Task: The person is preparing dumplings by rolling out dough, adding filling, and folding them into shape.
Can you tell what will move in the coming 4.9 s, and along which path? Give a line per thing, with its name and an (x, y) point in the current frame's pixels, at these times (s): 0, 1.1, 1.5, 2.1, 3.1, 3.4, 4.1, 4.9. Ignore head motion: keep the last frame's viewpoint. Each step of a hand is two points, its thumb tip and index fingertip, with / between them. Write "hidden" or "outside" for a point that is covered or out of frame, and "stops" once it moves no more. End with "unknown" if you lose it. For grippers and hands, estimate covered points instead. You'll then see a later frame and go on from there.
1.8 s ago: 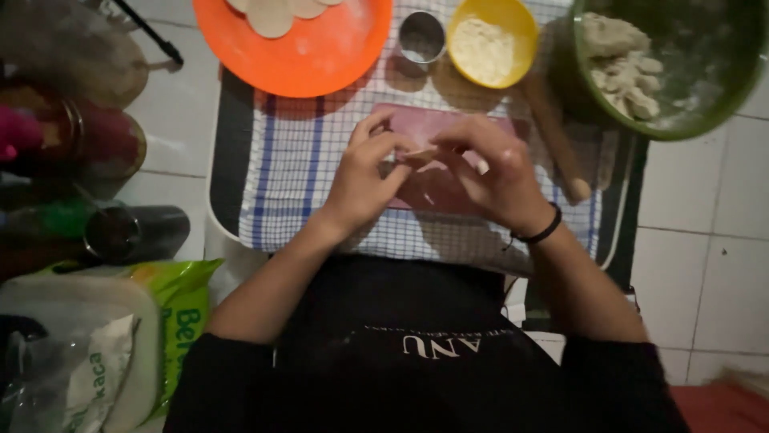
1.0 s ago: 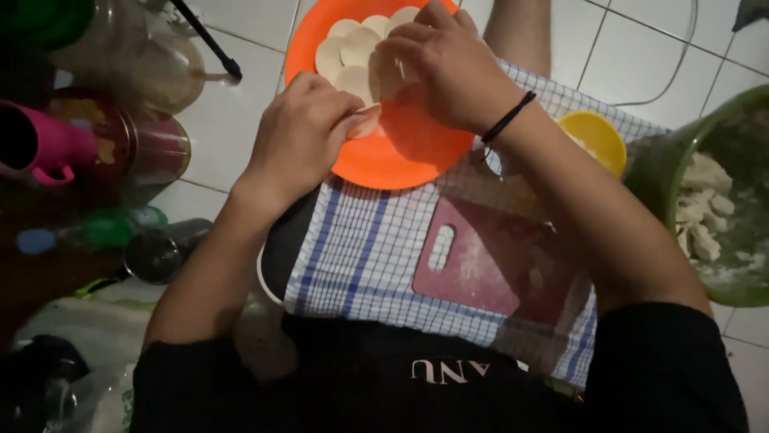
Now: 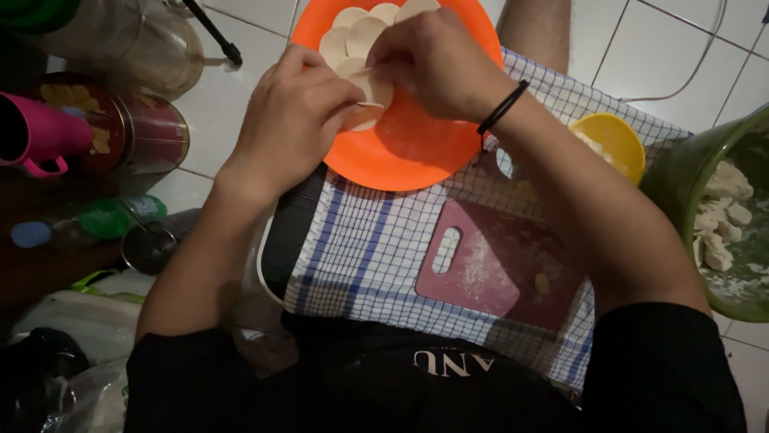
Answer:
round dough wrapper: (373, 88) (362, 96) (353, 107) (356, 102) hidden hidden hidden hidden
round dough wrapper: hidden (427, 73) (427, 85) (399, 95) (418, 111) stops
small dough scrap: (542, 284) (542, 284) (542, 284) (542, 284) (542, 284) (542, 284) (509, 245) (512, 255)
left hand: (364, 112)/(359, 102) (344, 92)/(349, 78) (351, 95)/(353, 82) (351, 93)/(353, 79) (433, 166)/(435, 156) (539, 295)/(537, 281) (568, 317)/(584, 275) (549, 302)/(576, 273)
right hand: (390, 74)/(377, 65) (435, 49)/(425, 32) (448, 67)/(438, 62) (408, 75)/(413, 70) (484, 144)/(479, 125) (587, 286)/(584, 273) (564, 289)/(579, 274) (560, 296)/(566, 281)

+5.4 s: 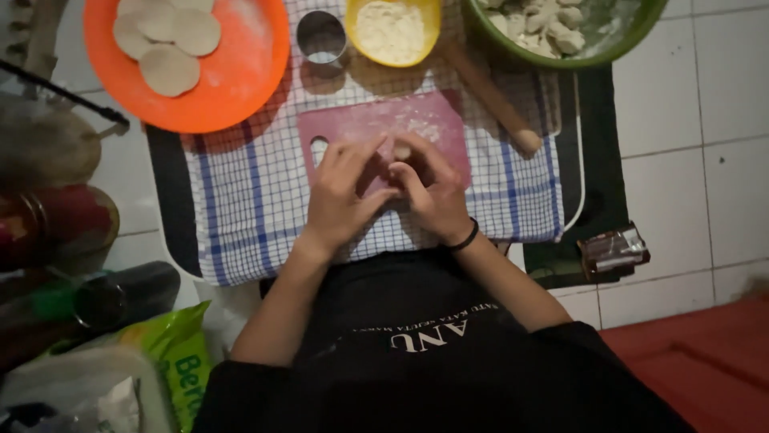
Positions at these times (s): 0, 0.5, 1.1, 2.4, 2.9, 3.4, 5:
small dough scrap: (400, 153) (403, 152) (409, 149) (417, 149) (411, 147) hidden hidden
left hand: (406, 192)/(386, 135) (398, 186)/(385, 140) (401, 183)/(387, 140) (394, 174)/(379, 133) stops
right hand: (389, 165)/(390, 141) (394, 159)/(389, 134) (402, 158)/(397, 128) (424, 147)/(404, 149) (403, 150)/(402, 130) (404, 151)/(395, 145) unknown

